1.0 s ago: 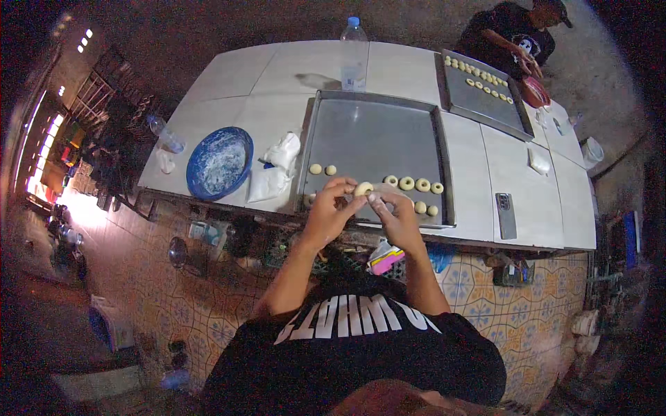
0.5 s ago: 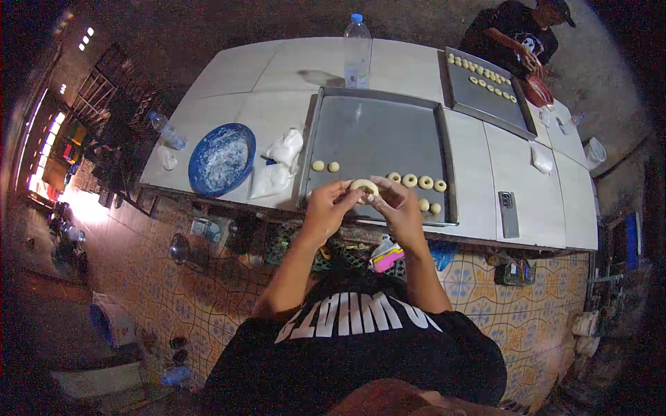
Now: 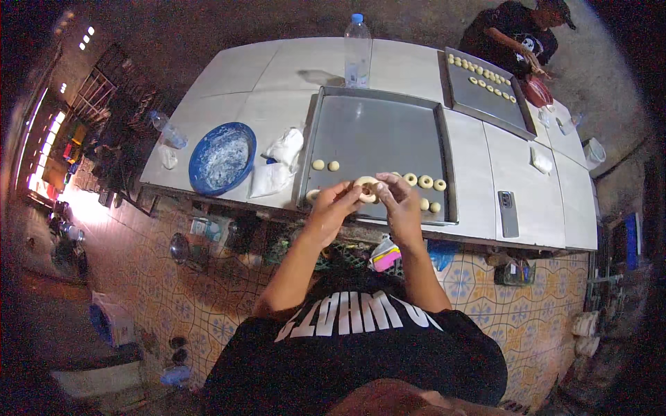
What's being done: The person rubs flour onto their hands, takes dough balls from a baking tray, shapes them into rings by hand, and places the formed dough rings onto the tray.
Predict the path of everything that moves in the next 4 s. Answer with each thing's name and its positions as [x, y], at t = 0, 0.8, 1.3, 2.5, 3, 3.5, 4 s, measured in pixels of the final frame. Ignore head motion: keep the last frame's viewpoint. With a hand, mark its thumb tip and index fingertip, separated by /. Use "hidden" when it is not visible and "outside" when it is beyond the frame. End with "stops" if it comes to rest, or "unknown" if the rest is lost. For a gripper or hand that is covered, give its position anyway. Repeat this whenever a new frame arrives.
pale dough ring: [366, 188] [370, 177] [367, 187] [371, 202] [379, 202] [366, 198] [368, 197]
left hand: [357, 189]/[365, 185] [359, 192]/[366, 177] [355, 183]/[364, 173] [336, 190]/[359, 176] [346, 194]/[364, 179] [335, 186]/[358, 173] [344, 191]/[357, 176]
right hand: [377, 188]/[376, 178] [367, 204]/[365, 182] [375, 198]/[367, 192] [387, 215]/[373, 209] [395, 211]/[382, 219] [389, 211]/[370, 208] [379, 205]/[364, 201]

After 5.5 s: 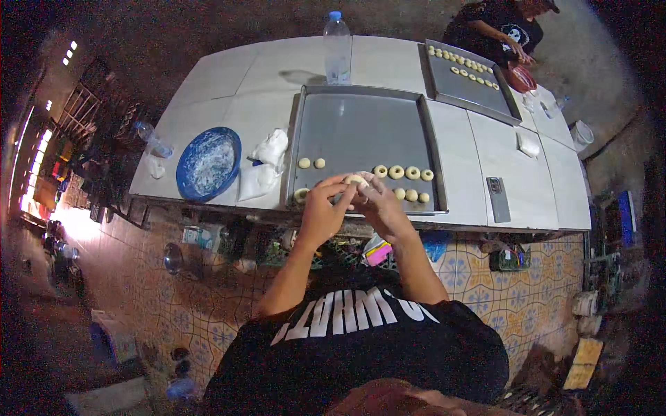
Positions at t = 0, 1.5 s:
pale dough ring: [356, 183] [322, 196]
left hand: [349, 189]/[349, 183] [326, 205]/[320, 192]
right hand: [361, 185]/[354, 177] [341, 193]/[340, 190]

